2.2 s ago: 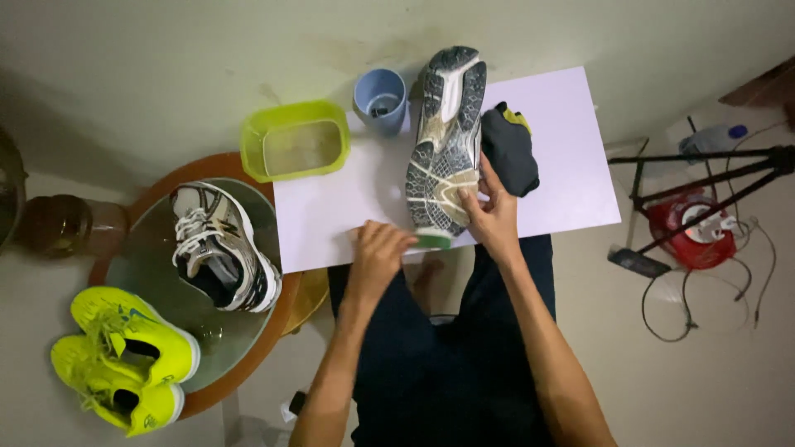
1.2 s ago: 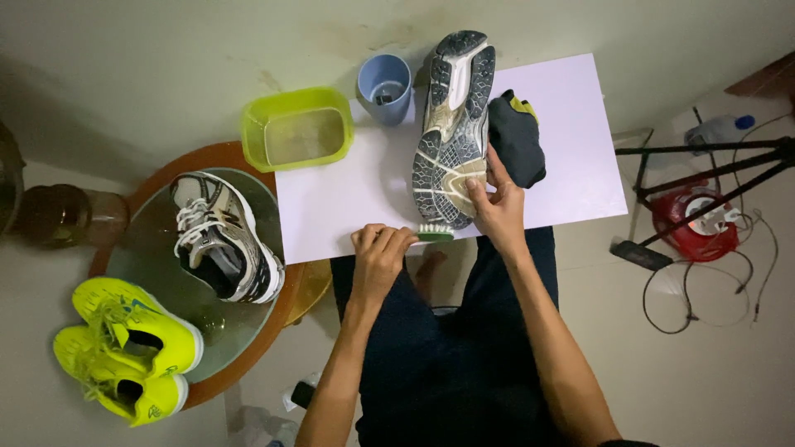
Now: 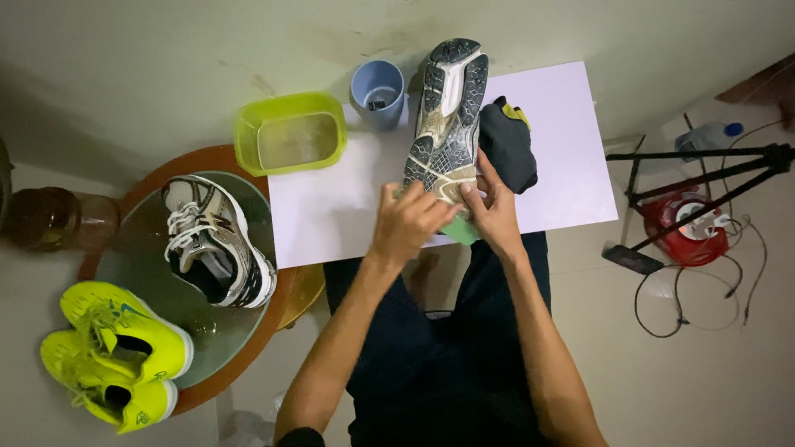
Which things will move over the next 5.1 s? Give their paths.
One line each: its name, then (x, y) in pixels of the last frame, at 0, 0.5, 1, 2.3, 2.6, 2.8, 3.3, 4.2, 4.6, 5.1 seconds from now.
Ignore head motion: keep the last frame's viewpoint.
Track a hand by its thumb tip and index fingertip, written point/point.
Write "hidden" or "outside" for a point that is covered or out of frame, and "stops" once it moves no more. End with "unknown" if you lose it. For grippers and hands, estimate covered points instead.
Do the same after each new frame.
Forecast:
green scrub brush: (453, 226) (426, 196) (419, 181) (436, 186) (441, 189) (402, 171) (402, 163) (414, 208) (421, 217) (411, 225)
left hand: (460, 201)/(444, 205) (423, 164)/(407, 185) (401, 160)/(397, 178) (428, 159)/(422, 177) (433, 167)/(426, 181) (388, 148)/(383, 166) (391, 137)/(387, 158) (413, 175)/(403, 184) (423, 190)/(418, 194) (406, 229)/(395, 228)
right hand: (465, 184)/(479, 147) (464, 184)/(480, 148) (463, 185)/(479, 150) (461, 201)/(491, 146) (462, 200)/(487, 147) (459, 199)/(488, 145) (461, 198)/(489, 146) (462, 193)/(483, 142) (461, 193)/(482, 140) (468, 198)/(485, 142)

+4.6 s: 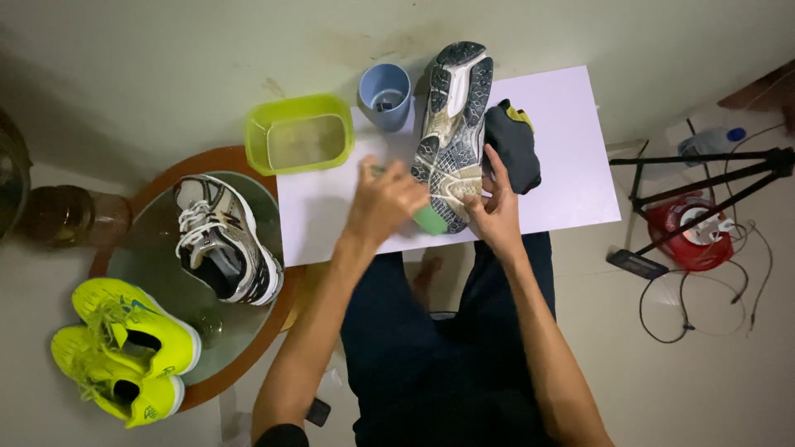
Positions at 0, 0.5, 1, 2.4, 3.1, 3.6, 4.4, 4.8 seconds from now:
green scrub brush: (422, 214) (413, 222) (425, 227) (309, 122) (308, 137) stops
dark grey and yellow cloth: (513, 147) (513, 147) (513, 147) (505, 130) (498, 158) (477, 226) (430, 193) (394, 142)
left hand: (425, 187)/(420, 191) (408, 226)/(397, 224) (410, 230)/(413, 232) (317, 143)/(304, 129) (438, 185)/(407, 149) (439, 177)/(405, 151) (450, 213)/(434, 161) (401, 152)/(391, 118)
right hand: (463, 190)/(484, 137) (470, 195)/(487, 140) (466, 188)/(488, 139) (499, 161)/(511, 112) (500, 166)/(508, 131) (478, 217)/(479, 215) (446, 209)/(442, 185) (454, 183)/(477, 148)

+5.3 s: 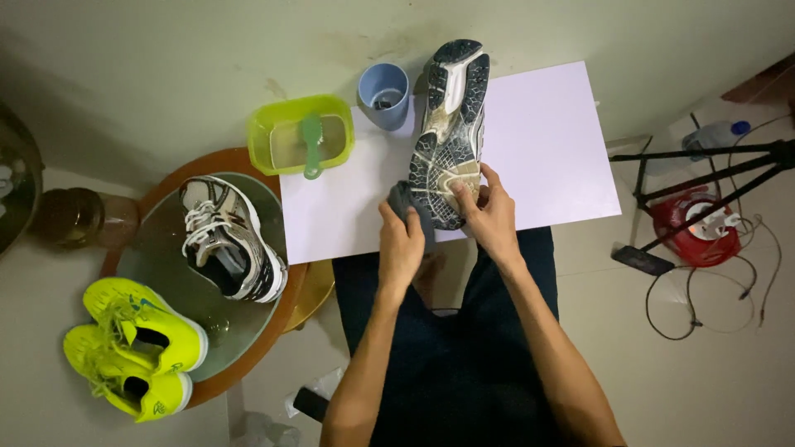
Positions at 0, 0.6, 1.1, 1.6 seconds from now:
dark grey and yellow cloth: (410, 209) (452, 252) (443, 203) (469, 108)
left hand: (412, 210)/(399, 201) (441, 240)/(456, 245) (451, 237)/(447, 197) (468, 129)/(475, 87)

